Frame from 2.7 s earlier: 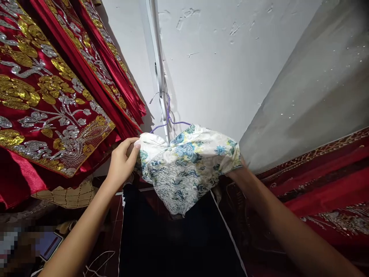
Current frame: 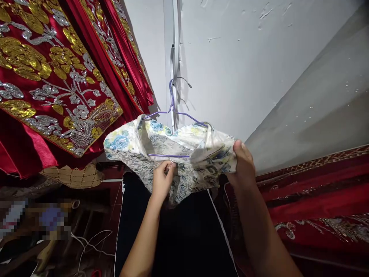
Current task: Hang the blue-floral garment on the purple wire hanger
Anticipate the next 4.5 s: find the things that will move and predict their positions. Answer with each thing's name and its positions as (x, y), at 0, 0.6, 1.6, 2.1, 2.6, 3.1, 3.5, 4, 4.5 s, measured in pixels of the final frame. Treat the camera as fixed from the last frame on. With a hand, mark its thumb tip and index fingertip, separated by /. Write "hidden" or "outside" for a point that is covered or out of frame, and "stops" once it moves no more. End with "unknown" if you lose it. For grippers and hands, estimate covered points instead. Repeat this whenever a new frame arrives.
white blue-floral garment: (176, 165) (176, 162) (172, 154) (176, 157) (180, 156) (181, 156) (177, 156) (173, 157) (174, 156)
left hand: (176, 165)/(176, 168) (178, 178)/(179, 186) (169, 131)/(170, 139) (173, 137)/(172, 141) (174, 139)/(171, 136) (174, 144)/(175, 140) (172, 143)/(171, 142) (170, 143)/(160, 138) (171, 148)/(170, 150)
right hand: (237, 141)/(232, 146) (178, 184)/(178, 182) (174, 179)/(179, 181) (174, 190)/(180, 194) (175, 195)/(180, 200) (175, 195)/(180, 200) (179, 180)/(178, 176) (175, 145)/(172, 151) (173, 150)/(171, 154)

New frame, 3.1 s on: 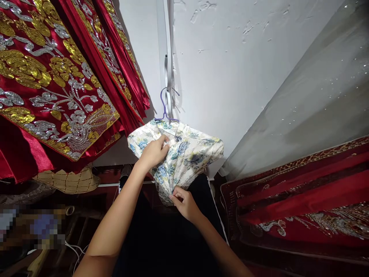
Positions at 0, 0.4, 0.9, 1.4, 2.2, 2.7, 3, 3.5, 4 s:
white blue-floral garment: (176, 158) (171, 158) (167, 159) (168, 158) (171, 158) (185, 155) (190, 166) (178, 164) (157, 172)
left hand: (169, 146)/(170, 142) (166, 145)/(166, 144) (164, 145)/(155, 140) (165, 150)/(164, 152) (167, 154)/(165, 158) (174, 171)/(172, 176) (158, 140)/(147, 135) (138, 143)/(143, 143) (122, 147)/(122, 150)
right hand: (171, 197)/(176, 201) (174, 181)/(173, 178) (169, 147)/(167, 153) (167, 151)/(165, 155) (170, 148)/(166, 149) (242, 111)/(235, 113) (249, 156)/(254, 158) (223, 169)/(228, 168) (184, 177)/(188, 179)

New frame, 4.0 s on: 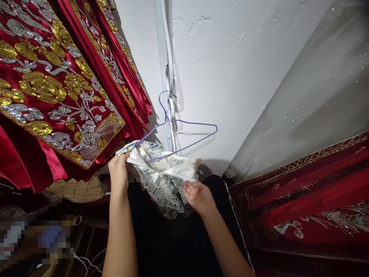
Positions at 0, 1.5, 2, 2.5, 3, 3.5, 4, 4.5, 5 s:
white blue-floral garment: (164, 177) (189, 227) (181, 183) (170, 184) (174, 181) (188, 168) (192, 169) (189, 164) (185, 158)
purple wire hanger: (172, 132) (172, 132) (172, 132) (172, 132) (183, 136) (177, 130) (175, 125) (174, 125) (160, 120)
left hand: (129, 154)/(129, 156) (167, 183)/(189, 178) (157, 190)/(154, 192) (142, 178)/(139, 180) (148, 148)/(152, 141) (143, 144)/(145, 140) (152, 137)/(153, 127) (151, 146)/(147, 137) (151, 133)/(148, 127)
right hand: (192, 181)/(196, 183) (173, 219)/(174, 225) (197, 166)/(199, 170) (191, 155)/(196, 158) (197, 165)/(189, 159) (222, 145)/(223, 138) (218, 131)/(213, 140) unknown

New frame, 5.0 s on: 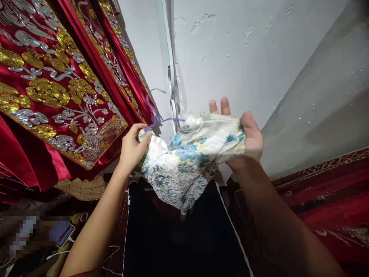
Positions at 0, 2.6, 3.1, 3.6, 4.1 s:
white blue-floral garment: (186, 160) (167, 168) (171, 166) (183, 162) (176, 165)
purple wire hanger: (160, 122) (177, 127) stops
right hand: (238, 113)/(218, 101) (178, 188)/(181, 196) (185, 195)/(186, 205) (189, 167)/(187, 174) (178, 157)/(172, 165)

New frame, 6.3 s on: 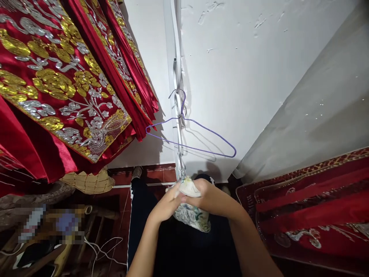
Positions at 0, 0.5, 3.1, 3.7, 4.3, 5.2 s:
white blue-floral garment: (191, 206) (181, 182) (189, 161) (187, 207) (177, 184) (186, 162)
purple wire hanger: (186, 132) (186, 132) (181, 116) (162, 158) (155, 144) (180, 121)
left hand: (187, 193)/(191, 184) (170, 196)/(163, 204) (135, 138)/(136, 137) (171, 157)/(176, 154) (140, 153)/(137, 146) (185, 178)/(186, 183)
right hand: (184, 199)/(188, 200) (187, 145)/(185, 144) (242, 129)/(240, 137) (205, 256)/(190, 227) (206, 148)/(204, 153) (240, 136)/(232, 137)

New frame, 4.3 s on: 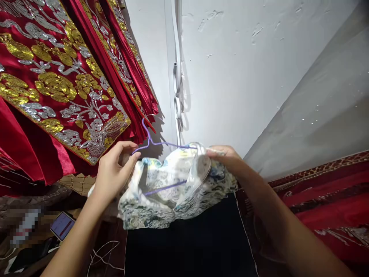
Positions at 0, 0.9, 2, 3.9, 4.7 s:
white blue-floral garment: (176, 189) (185, 166) (188, 164) (168, 192) (200, 211)
purple wire hanger: (155, 148) (180, 126) stops
left hand: (140, 156)/(137, 149) (184, 181)/(185, 187) (184, 132)/(168, 139) (132, 173)/(140, 170) (185, 207)/(175, 210)
right hand: (205, 152)/(203, 157) (238, 141)/(230, 142) (191, 194)/(194, 202) (193, 174)/(184, 177) (202, 201)/(201, 207)

